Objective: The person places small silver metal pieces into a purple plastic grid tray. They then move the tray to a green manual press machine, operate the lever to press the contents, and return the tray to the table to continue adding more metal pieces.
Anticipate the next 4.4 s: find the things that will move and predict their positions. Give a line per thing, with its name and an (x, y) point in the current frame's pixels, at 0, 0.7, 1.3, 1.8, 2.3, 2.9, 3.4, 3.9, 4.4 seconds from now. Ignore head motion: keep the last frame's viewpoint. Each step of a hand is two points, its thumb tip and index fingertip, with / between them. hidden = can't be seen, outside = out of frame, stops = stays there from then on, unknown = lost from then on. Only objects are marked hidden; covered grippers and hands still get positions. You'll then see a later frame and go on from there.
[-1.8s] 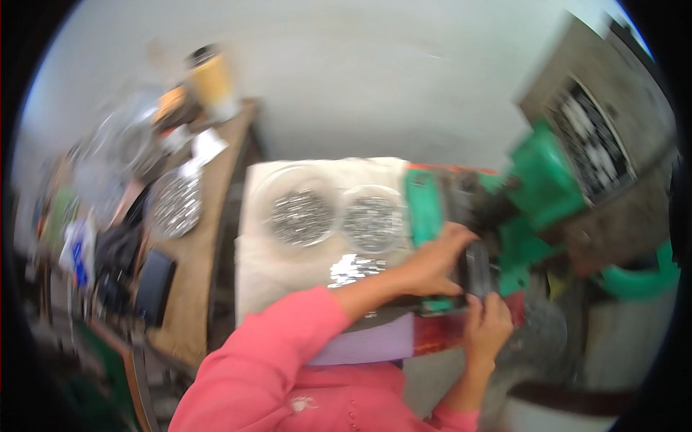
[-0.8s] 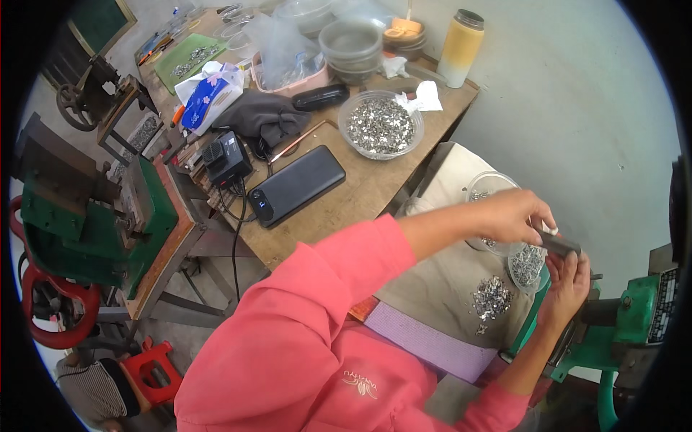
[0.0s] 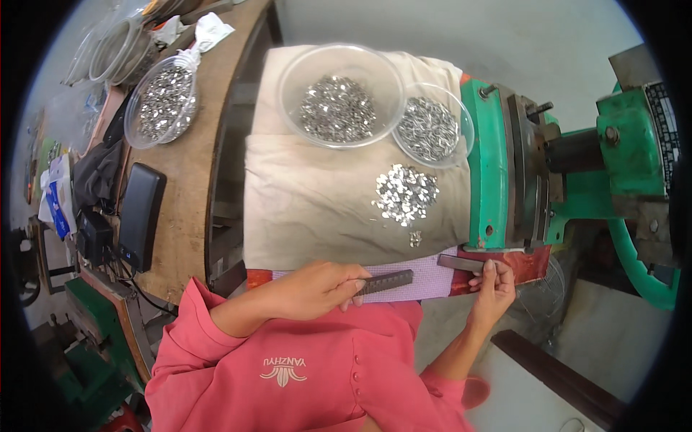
left hand: (359, 285)/(366, 286) (357, 260)/(362, 246) (372, 203)/(370, 198) (364, 211)/(361, 205) (347, 240)/(345, 233) (355, 289)/(352, 276) outside (335, 292)/(335, 281) (352, 284)/(355, 275)
right hand: (489, 261)/(488, 261) (399, 243)/(405, 233) (379, 272)/(382, 267) (393, 228)/(395, 221) (389, 225)/(393, 219) (385, 274)/(387, 268) (377, 231)/(381, 225) (424, 183)/(433, 179) (400, 237)/(394, 218)

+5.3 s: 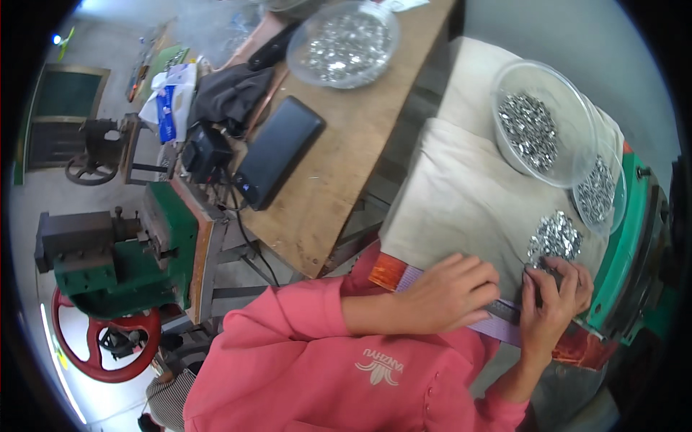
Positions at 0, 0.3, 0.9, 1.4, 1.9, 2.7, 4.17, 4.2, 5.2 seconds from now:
left hand: (482, 319)/(492, 296) (474, 297)/(485, 278) (508, 259)/(515, 253) (475, 264)/(483, 259) (479, 264)/(489, 257) (463, 304)/(471, 293) (468, 303)/(478, 294) (468, 303)/(478, 294) (472, 312)/(486, 296)
right hand: (531, 281)/(535, 274) (527, 281)/(533, 274) (521, 287)/(528, 285) (493, 316)/(501, 311) (518, 275)/(525, 271) (494, 312)/(502, 309) (505, 305)/(512, 296) (512, 297)/(520, 288) (497, 316)/(504, 312)

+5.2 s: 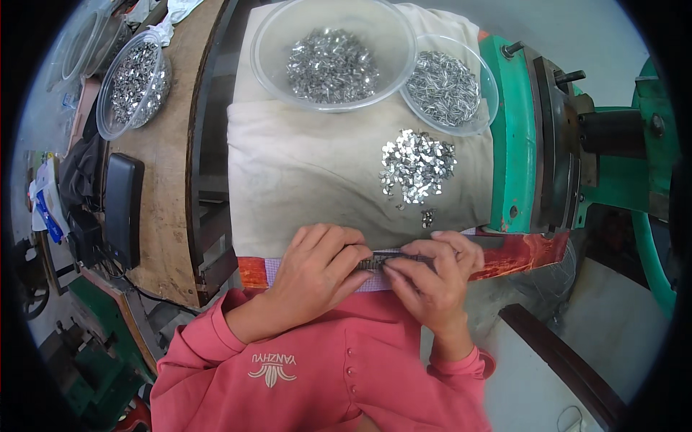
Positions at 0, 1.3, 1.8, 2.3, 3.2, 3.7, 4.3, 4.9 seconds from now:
left hand: (363, 275)/(364, 256) (361, 271)/(359, 263) (364, 272)/(367, 264) (340, 228)/(338, 222) (359, 268)/(358, 262) (364, 272)/(363, 262) (370, 270)/(370, 261) (372, 270)/(371, 263)
right hand: (393, 268)/(396, 263) (397, 219)/(399, 210) (398, 256)/(402, 253) (397, 211)/(398, 205) (396, 248)/(402, 244) (407, 223)/(407, 215) (405, 212)/(409, 204) (400, 260)/(405, 257)

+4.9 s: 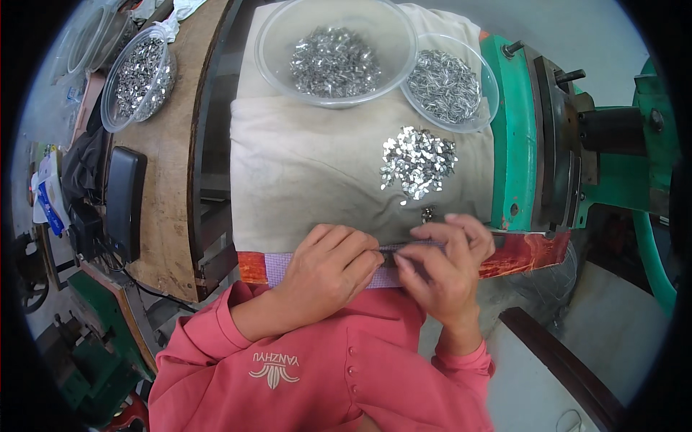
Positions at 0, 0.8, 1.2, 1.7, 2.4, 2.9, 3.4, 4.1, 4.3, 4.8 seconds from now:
dark slotted metal jig bar: (386, 258) (378, 259) (381, 257) (380, 258) (377, 259) (385, 258) (387, 259) (367, 259) (357, 257) (360, 255)
left hand: (372, 266)/(371, 260) (358, 270)/(358, 256) (366, 265)/(366, 258) (369, 271)/(370, 252) (367, 272)/(372, 258) (374, 266)/(373, 262) (378, 271)/(378, 259) (358, 274)/(356, 250) (342, 272)/(338, 250) (334, 269)/(332, 251)
right hand: (401, 257)/(405, 254) (408, 217)/(414, 211) (403, 267)/(409, 263) (416, 256)/(417, 251) (423, 220)/(429, 214) (429, 227)/(432, 217) (416, 230)/(417, 221) (401, 267)/(400, 260) (402, 269)/(400, 262) (394, 266)/(390, 262)

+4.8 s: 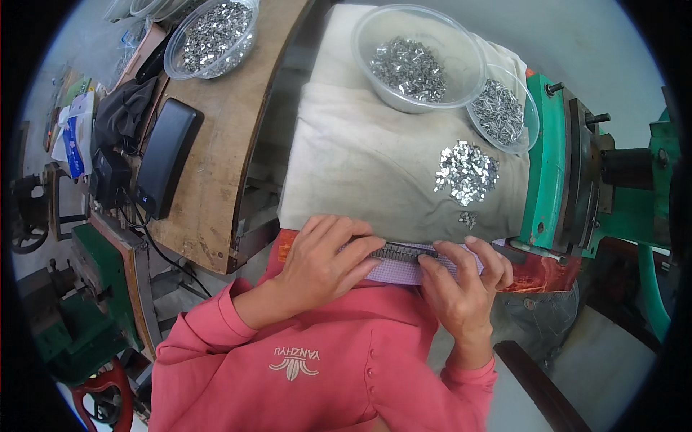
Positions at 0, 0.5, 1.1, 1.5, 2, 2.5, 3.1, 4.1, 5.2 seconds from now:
dark slotted metal jig bar: (400, 252) (397, 251) (402, 249) (397, 249) (396, 249) (400, 235) (394, 242) stops
left hand: (370, 263)/(375, 243) (365, 260)/(378, 245) (361, 265)/(380, 242) (366, 269)/(393, 248) (354, 255)/(358, 236) (355, 239)/(362, 219) (348, 246)/(356, 222) (356, 260)/(360, 221) (359, 252)/(365, 236)
right hand: (428, 267)/(426, 262) (416, 268)/(409, 257) (437, 268)/(442, 255) (436, 272)/(437, 260) (428, 266)/(439, 250) (430, 254)/(441, 240) (426, 263)/(437, 248) stops

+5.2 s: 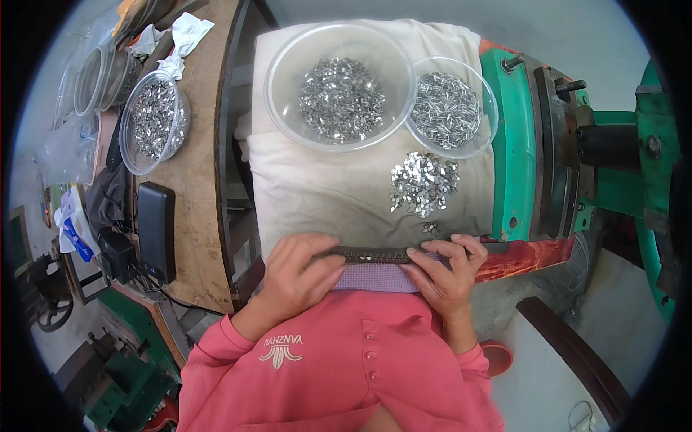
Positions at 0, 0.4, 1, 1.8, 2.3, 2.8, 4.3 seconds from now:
left hand: (340, 271)/(339, 260) (336, 273)/(349, 263) (342, 266)/(350, 260) (339, 236)/(343, 227) (335, 233)/(330, 229) (352, 257)/(350, 252) (458, 130)/(460, 100)
right hand: (406, 266)/(412, 254) (404, 266)/(410, 253) (404, 265)/(410, 251) (454, 152)/(457, 132) (426, 106)/(431, 97) (426, 105)/(424, 96) (473, 97)/(465, 94)

